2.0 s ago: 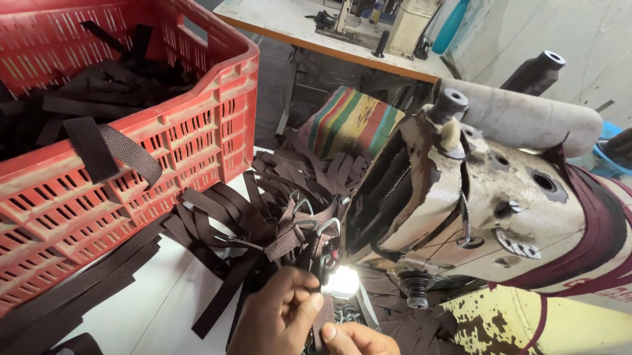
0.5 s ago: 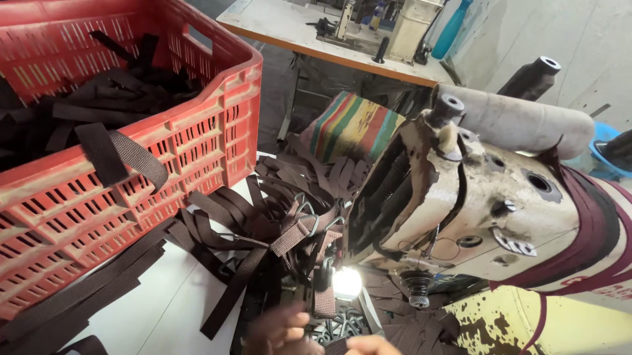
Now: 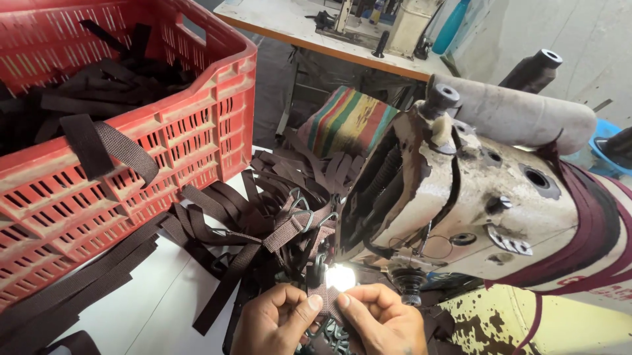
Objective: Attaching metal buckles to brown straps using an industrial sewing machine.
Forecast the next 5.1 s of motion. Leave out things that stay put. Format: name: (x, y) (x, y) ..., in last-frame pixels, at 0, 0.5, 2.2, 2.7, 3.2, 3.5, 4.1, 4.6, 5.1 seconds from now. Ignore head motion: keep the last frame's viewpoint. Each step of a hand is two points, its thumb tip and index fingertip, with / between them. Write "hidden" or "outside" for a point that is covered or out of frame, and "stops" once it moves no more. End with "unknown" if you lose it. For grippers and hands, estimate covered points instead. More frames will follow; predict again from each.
long brown strap: (332, 304) (324, 302) (335, 296) (339, 289) (340, 287) (338, 288) (324, 280) stops
left hand: (316, 307)/(312, 315) (315, 307)/(310, 321) (308, 280)/(315, 267) (308, 266)/(318, 256) (309, 263)/(318, 255) (304, 269)/(328, 254) (309, 297)/(311, 268) (307, 289)/(309, 257) (300, 281)/(308, 261)
right hand: (347, 303)/(347, 301) (339, 309)/(336, 297) (313, 321)/(298, 329) (317, 298)/(300, 312) (318, 299)/(301, 308) (315, 299)/(299, 312) (339, 295)/(345, 280) (342, 282)/(344, 282) (343, 281)/(343, 282)

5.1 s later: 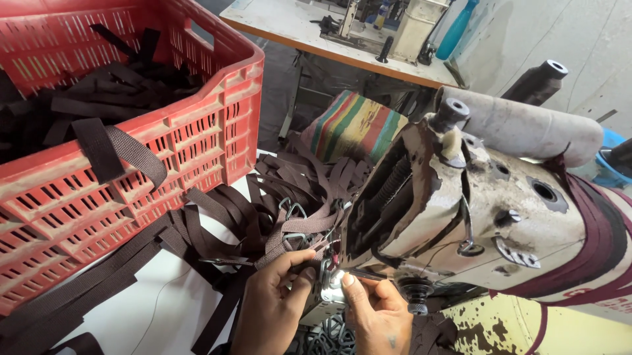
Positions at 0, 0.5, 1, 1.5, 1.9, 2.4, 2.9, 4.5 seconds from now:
short brown strap: hidden (315, 298) (315, 268) (315, 239) stops
long brown strap: (329, 279) (305, 264) (307, 260) (297, 270) (278, 252) (279, 258) stops
triangular metal buckle: hidden hidden hidden hidden hidden hidden (364, 325) (421, 328)
left hand: (309, 281)/(316, 261) (311, 333)/(298, 294) (322, 325)/(317, 290) (327, 326)/(316, 288) (262, 293)/(259, 274) (265, 303)/(266, 285) outside outside
right hand: (350, 282)/(350, 283) (341, 303)/(337, 312) (331, 302)/(321, 308) (344, 318)/(334, 323) (385, 340)/(376, 344) (347, 349)/(356, 327) (367, 334)/(365, 327) (423, 333)/(426, 318)

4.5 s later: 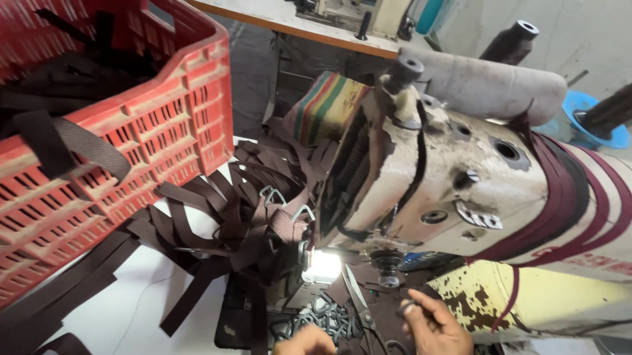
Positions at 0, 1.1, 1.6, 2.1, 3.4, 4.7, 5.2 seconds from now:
triangular metal buckle: (407, 306) hidden (323, 327) (308, 299) (312, 275) hidden hidden
short brown strap: hidden (328, 351) (311, 325) (306, 323) (311, 300) (319, 281) (319, 281)
long brown strap: (64, 343) (64, 343) (64, 343) (64, 343) (64, 343) (77, 326) (120, 331)
left hand: (328, 353)/outside (320, 339)/(300, 338) (297, 332)/(298, 310) (297, 315)/(298, 288) (308, 289)/(306, 272) (142, 352)/(155, 329) (96, 346)/(122, 322)
right hand: (408, 310)/(411, 296) (329, 354)/(320, 335) (352, 331)/(359, 322) (321, 353)/outside (322, 313)/(317, 322) unknown

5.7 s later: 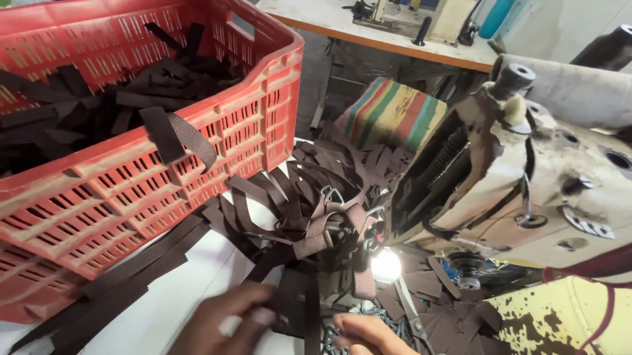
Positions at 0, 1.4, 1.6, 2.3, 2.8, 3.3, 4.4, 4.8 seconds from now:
short brown strap: (363, 283) (354, 284) (352, 283) (350, 288) hidden hidden hidden hidden
long brown strap: (281, 320) (362, 288) (360, 289) (366, 294) (367, 289) (376, 275) (348, 267) (355, 256)
left hand: (257, 322)/(270, 304) (347, 293)/(345, 301) (347, 295)/(343, 304) (345, 285)/(349, 281) (341, 272)/(346, 267) (343, 254)/(353, 242) (342, 266)/(349, 240) (349, 263)/(351, 232)
right hand: (345, 351)/(339, 316) (378, 293)/(374, 285) (372, 290)/(367, 283) unknown

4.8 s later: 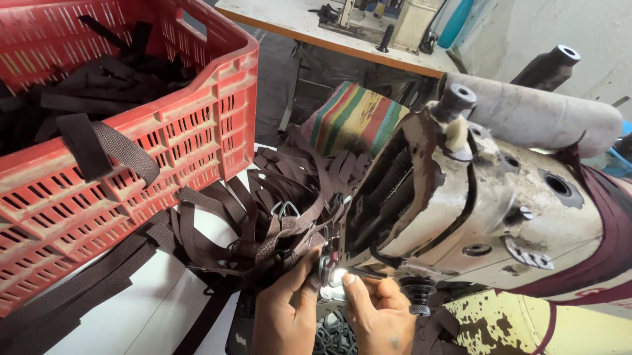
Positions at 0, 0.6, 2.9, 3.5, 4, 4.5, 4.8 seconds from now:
long brown strap: (326, 271) (302, 252) (264, 262) stops
short brown strap: hidden hidden (314, 350) outside outside outside outside
triangular metal buckle: hidden hidden hidden (348, 332) (330, 345) outside outside
left hand: (319, 281)/(321, 248) (306, 301)/(300, 277) outside/(323, 342) outside/(294, 341) outside/(316, 349) outside outside
right hand: (352, 280)/(353, 281) (355, 287)/(360, 296) outside (351, 339)/(350, 331) (344, 352)/(334, 332) outside/(333, 352) outside

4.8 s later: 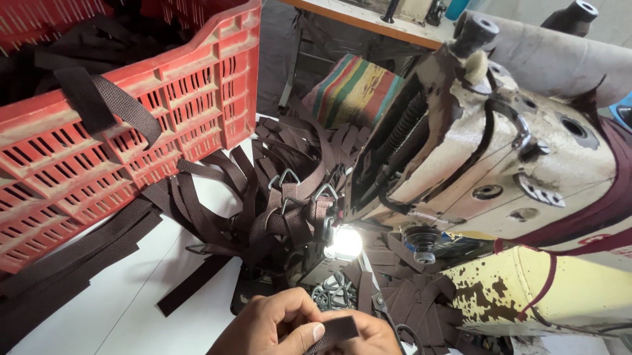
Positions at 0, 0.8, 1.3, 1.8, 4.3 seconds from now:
short brown strap: (334, 331) (325, 322) (325, 315) (331, 284) (327, 272)
triangular metal buckle: (327, 318) (321, 295) (326, 276) (331, 258) hidden
left hand: (315, 335)/(314, 334) (315, 305)/(317, 266) (323, 313)/(326, 283) (327, 279)/(322, 261) (308, 323)/(308, 321)
right hand: (346, 331)/(325, 321) (332, 335)/(334, 332) (334, 325)/(335, 328) unknown

